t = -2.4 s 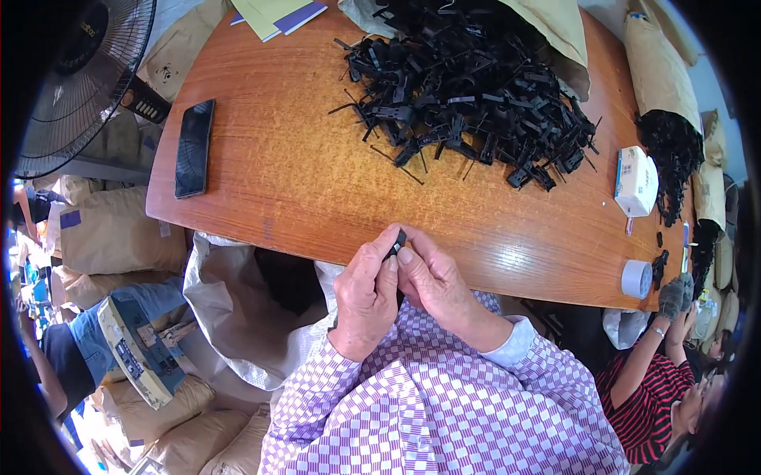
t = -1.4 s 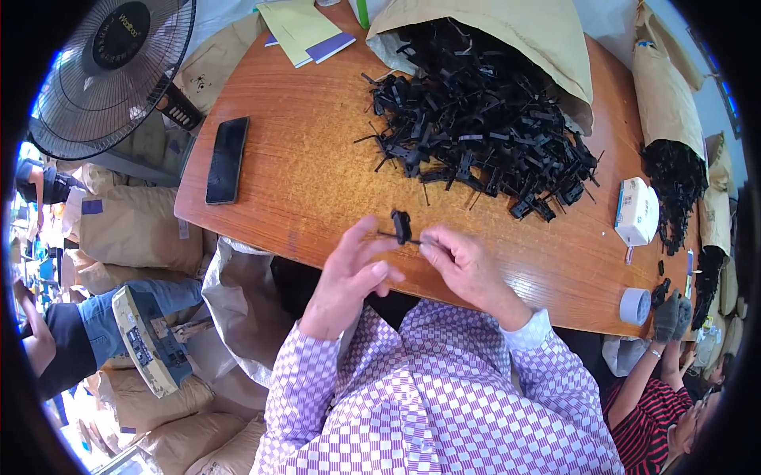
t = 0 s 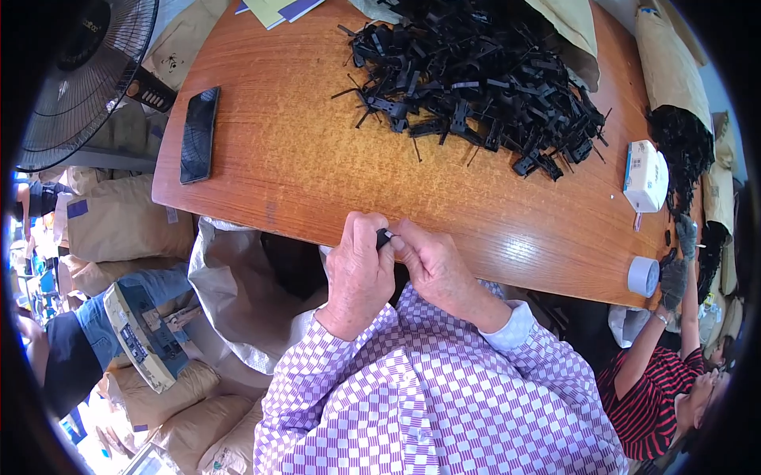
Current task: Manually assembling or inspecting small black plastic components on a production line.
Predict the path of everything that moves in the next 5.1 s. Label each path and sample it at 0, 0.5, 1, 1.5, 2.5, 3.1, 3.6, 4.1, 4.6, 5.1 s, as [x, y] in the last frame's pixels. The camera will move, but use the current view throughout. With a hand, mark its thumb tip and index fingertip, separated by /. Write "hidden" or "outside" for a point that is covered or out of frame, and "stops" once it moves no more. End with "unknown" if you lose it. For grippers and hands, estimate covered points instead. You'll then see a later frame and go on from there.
black plastic clip part: [383, 239] [395, 226] [417, 242] [378, 234] hidden hidden hidden hidden hidden hidden
black plastic clip part: hidden hidden hidden hidden [469, 137] [451, 194] [415, 210] [414, 220] [436, 211] [443, 231]
small metal blade tool: [390, 235] [442, 218] [436, 219] [386, 236] hidden [478, 185] [426, 212] [425, 216] [487, 206] [467, 212]
left hand: [390, 244]/[380, 223] [383, 223]/[386, 197] [417, 254]/[421, 216] [381, 245]/[379, 210] [320, 255]/[307, 221] [462, 217]/[449, 172] [422, 224]/[418, 192] [421, 227]/[414, 207] [430, 211]/[435, 177] [450, 244]/[461, 208]
right hand: [393, 246]/[394, 242] [427, 232]/[417, 220] [422, 238]/[410, 227] [394, 238]/[377, 221] [466, 169]/[466, 157] [469, 194]/[462, 198] [431, 216]/[425, 220] [425, 225]/[421, 218] [477, 217]/[464, 206] [452, 227]/[442, 218]

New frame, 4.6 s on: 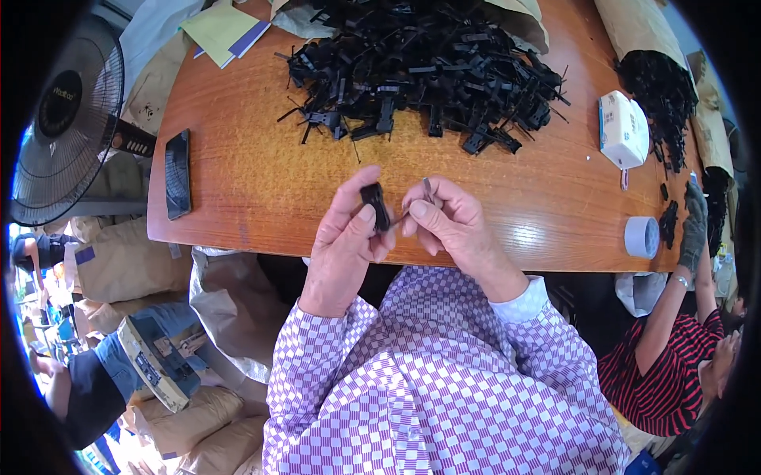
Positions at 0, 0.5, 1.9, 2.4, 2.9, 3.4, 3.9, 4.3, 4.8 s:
black plastic clip part: [376, 207] [393, 224] [275, 272] hidden hidden hidden hidden hidden hidden
black plastic clip part: hidden hidden [364, 133] [377, 193] [378, 193] [359, 210] [373, 229] [351, 257] [413, 313]
black plastic clip part: hidden hidden hidden [355, 173] [338, 177] stops
small metal blade tool: [428, 191] [415, 201] hidden hidden hidden [370, 212] [383, 223] [397, 236] [415, 254]
left hand: [366, 207]/[372, 174] [402, 236]/[405, 198] [273, 282]/[274, 257] [356, 191]/[387, 187] [373, 195]/[382, 175] [377, 220]/[356, 197] [376, 239]/[366, 216] [344, 266]/[342, 235] [408, 320]/[425, 283]
right hand: [417, 204]/[407, 196] [400, 219]/[393, 212] [380, 154]/[380, 136] [402, 191]/[381, 177] [410, 201]/[380, 191] [375, 215]/[372, 211] [384, 233]/[383, 227] [410, 264]/[398, 254] [431, 300]/[410, 285]

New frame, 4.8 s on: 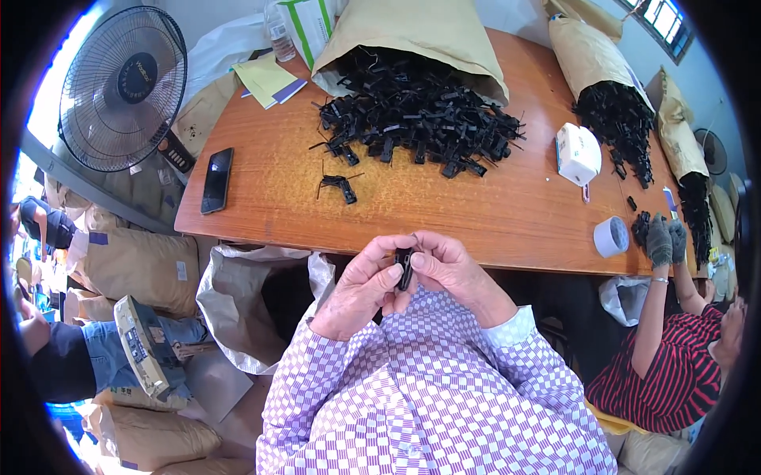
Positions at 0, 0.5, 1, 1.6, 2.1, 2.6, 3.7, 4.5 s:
black plastic clip part: [403, 268] [406, 261] [386, 244] [281, 274] hidden hidden hidden hidden
black plastic clip part: [348, 192] [348, 192] [348, 192] [348, 192] [361, 226] [369, 237] [346, 214] [367, 226]
small metal blade tool: [406, 237] [421, 247] [389, 247] [361, 196] [374, 231] [392, 236] [380, 213] [383, 214]
left hand: [399, 268]/[412, 244] [411, 277]/[412, 244] [386, 256]/[384, 227] [281, 281]/[279, 262] [345, 208]/[356, 207] [371, 239]/[376, 232] [345, 218]/[344, 200] [372, 235]/[376, 217]
right hand: [416, 253]/[401, 249] [414, 260]/[406, 247] [396, 246]/[380, 239] [353, 212]/[370, 198] [385, 228]/[375, 210] [392, 250]/[380, 231] [381, 216]/[371, 214] [377, 223]/[370, 223]

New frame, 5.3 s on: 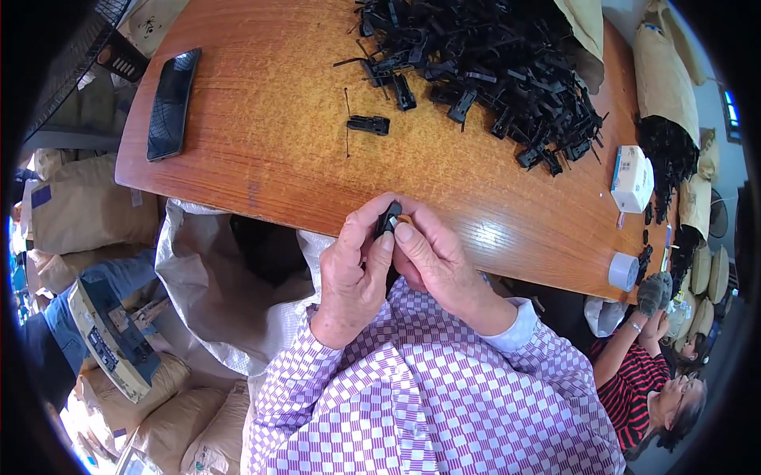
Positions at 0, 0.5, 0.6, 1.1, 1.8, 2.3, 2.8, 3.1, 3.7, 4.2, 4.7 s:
black plastic clip part: [388, 221] [298, 260] [283, 274] hidden hidden hidden hidden hidden hidden hidden hidden
black plastic clip part: [369, 125] [369, 125] [369, 125] [385, 249] [370, 240] [383, 236] [379, 221] [405, 241] [380, 229] [374, 222] [254, 273]
small metal blade tool: [394, 222] [395, 180] [382, 132] [382, 174] [382, 246] [393, 235] [447, 214] [437, 208] [390, 227] [377, 222] hidden
left hand: [389, 232]/[388, 196] [300, 274]/[298, 247] [279, 285]/[278, 260] [349, 243]/[388, 214] [386, 254]/[370, 224] [389, 242]/[380, 223] [380, 223]/[375, 181] [399, 242]/[406, 201] [378, 244]/[380, 201] [371, 234]/[373, 195] [258, 288]/[251, 259]
right hand: [403, 224]/[379, 202] [363, 198]/[356, 155] [377, 154]/[381, 119] [405, 250]/[387, 226] [390, 253]/[386, 244] [401, 242]/[391, 232] [429, 230]/[416, 223] [428, 220]/[416, 208] [405, 227]/[377, 207] [385, 224]/[364, 197] [474, 132]/[468, 107]

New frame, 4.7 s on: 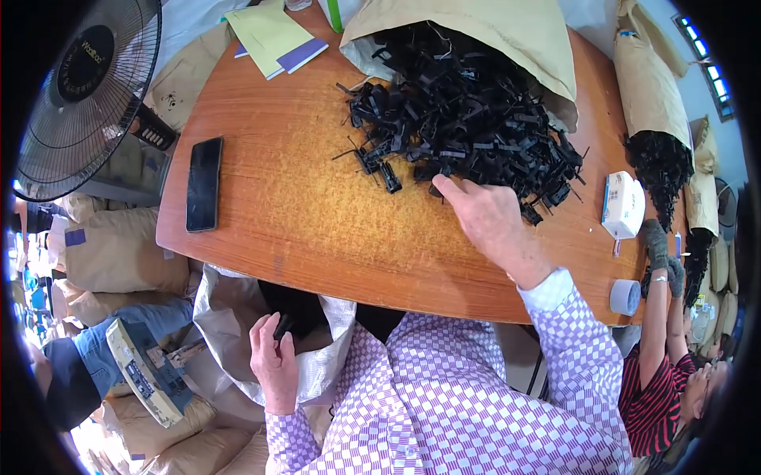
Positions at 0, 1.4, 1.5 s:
black plastic clip part: [440, 185] [404, 251] [405, 253]
left hand: [285, 338]/[279, 315] [411, 267]/[407, 236] [411, 268]/[408, 237]
right hand: [454, 202]/[446, 181] [420, 257]/[405, 240] [420, 258]/[405, 240]

